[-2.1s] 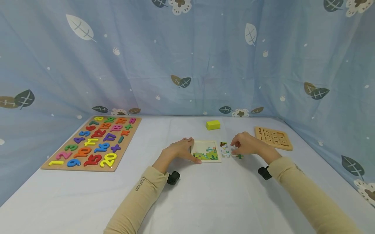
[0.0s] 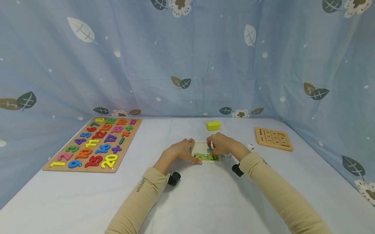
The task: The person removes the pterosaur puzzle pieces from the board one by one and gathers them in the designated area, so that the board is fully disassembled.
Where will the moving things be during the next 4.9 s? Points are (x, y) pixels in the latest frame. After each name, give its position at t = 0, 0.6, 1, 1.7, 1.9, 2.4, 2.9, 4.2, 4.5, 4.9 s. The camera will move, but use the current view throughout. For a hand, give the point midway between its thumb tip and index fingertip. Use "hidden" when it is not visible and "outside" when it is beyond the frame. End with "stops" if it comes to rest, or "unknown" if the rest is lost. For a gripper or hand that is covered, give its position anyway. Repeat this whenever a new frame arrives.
pale blue jigsaw edge piece with teal foliage: (211, 149) (213, 147) (220, 146) (240, 148) (245, 149) (250, 152) (250, 153) stops
right hand: (209, 153) (210, 150) (218, 150) (237, 151) (241, 152) (247, 155) (247, 157) (239, 153) (226, 152) (212, 152)

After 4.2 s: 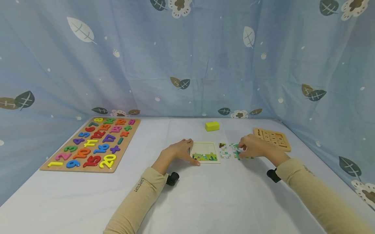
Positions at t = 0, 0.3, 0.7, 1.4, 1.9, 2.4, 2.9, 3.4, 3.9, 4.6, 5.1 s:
green jigsaw corner piece with dark patch: (197, 157) (197, 157) (197, 157) (197, 157) (197, 156) (197, 155) (197, 154) (208, 153) (222, 156) (225, 161) (226, 163)
right hand: (237, 154) (225, 153) (211, 153) (193, 157) (196, 160) (193, 159) (195, 158) (204, 155) (219, 161) (226, 167) (224, 165)

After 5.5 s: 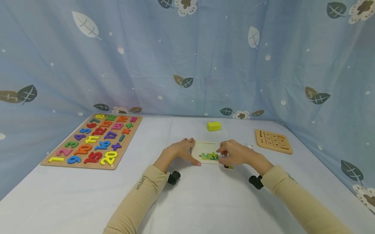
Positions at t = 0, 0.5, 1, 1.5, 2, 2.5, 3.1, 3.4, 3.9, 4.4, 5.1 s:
lime green jigsaw edge piece: (206, 157) (206, 157) (205, 155) (207, 154) (218, 155) (229, 158) (241, 161) (243, 164) (243, 166) stops
right hand: (217, 158) (205, 157) (204, 159) (206, 158) (217, 158) (228, 162) (241, 166) (243, 168) (244, 170) (242, 171) (228, 162)

